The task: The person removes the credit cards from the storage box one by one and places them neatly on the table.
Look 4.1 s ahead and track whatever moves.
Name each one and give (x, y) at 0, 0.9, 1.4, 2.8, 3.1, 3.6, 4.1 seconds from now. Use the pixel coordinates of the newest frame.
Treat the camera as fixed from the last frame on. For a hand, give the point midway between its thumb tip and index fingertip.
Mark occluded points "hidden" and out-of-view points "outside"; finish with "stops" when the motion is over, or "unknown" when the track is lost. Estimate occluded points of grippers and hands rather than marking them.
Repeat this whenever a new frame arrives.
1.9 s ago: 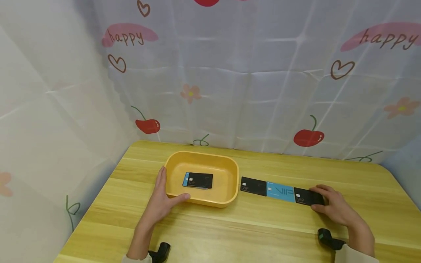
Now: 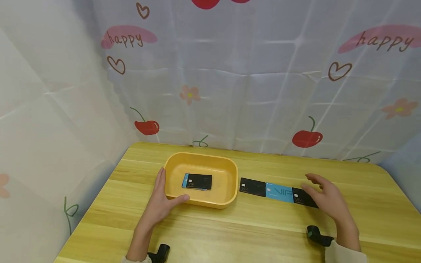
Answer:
right hand: (304, 180) (253, 173) (225, 176) (196, 176) (197, 177) (197, 179) (198, 182)

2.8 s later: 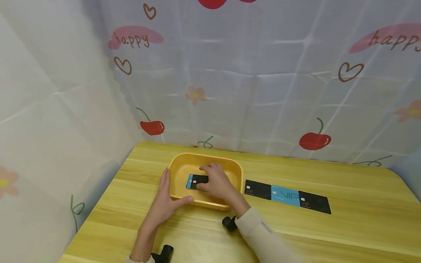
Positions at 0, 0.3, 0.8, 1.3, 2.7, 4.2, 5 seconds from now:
black VIP card: (202, 182) (202, 182) (202, 182) (203, 183) (204, 177) (255, 191) (257, 203)
right hand: (200, 177) (201, 178) (202, 181) (203, 183) (203, 176) (252, 192) (256, 203)

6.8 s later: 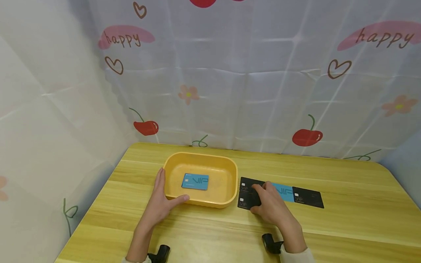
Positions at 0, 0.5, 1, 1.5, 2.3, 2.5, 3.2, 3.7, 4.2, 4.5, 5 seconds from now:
right hand: (252, 198) (253, 198) (250, 196) (249, 188) (221, 181) (213, 178) (198, 176) (196, 176) (197, 183) stops

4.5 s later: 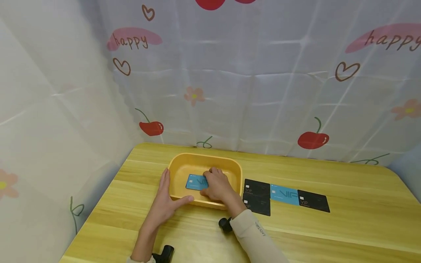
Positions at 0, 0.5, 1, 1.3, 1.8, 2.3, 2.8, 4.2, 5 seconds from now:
light blue VIP card: (199, 183) (199, 183) (198, 180) (198, 181) (199, 180) (199, 180) (198, 181) (209, 184) (244, 194)
right hand: (203, 184) (202, 183) (201, 180) (201, 180) (201, 180) (202, 180) (201, 181) (212, 184) (247, 193)

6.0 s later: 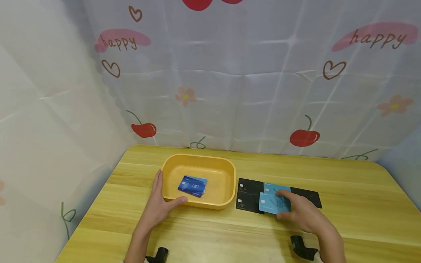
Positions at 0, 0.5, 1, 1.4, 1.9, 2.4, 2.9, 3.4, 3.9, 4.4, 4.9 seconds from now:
right hand: (276, 206) (281, 209) (282, 209) (281, 209) (280, 210) (279, 208) (273, 200) (262, 192) (244, 189) (227, 186) (210, 181)

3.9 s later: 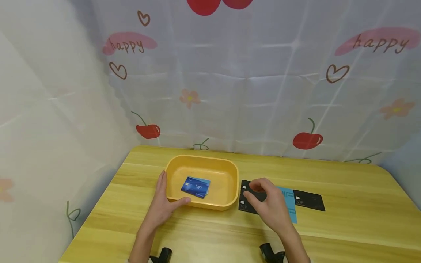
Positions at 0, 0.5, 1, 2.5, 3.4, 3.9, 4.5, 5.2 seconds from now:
dark blue VIP card: (195, 187) (195, 187) (195, 187) (194, 186) (195, 185) (195, 184) (194, 177) (198, 179)
right hand: (247, 190) (230, 187) (213, 182) (195, 181) (198, 186) (198, 183) (196, 178) (201, 180)

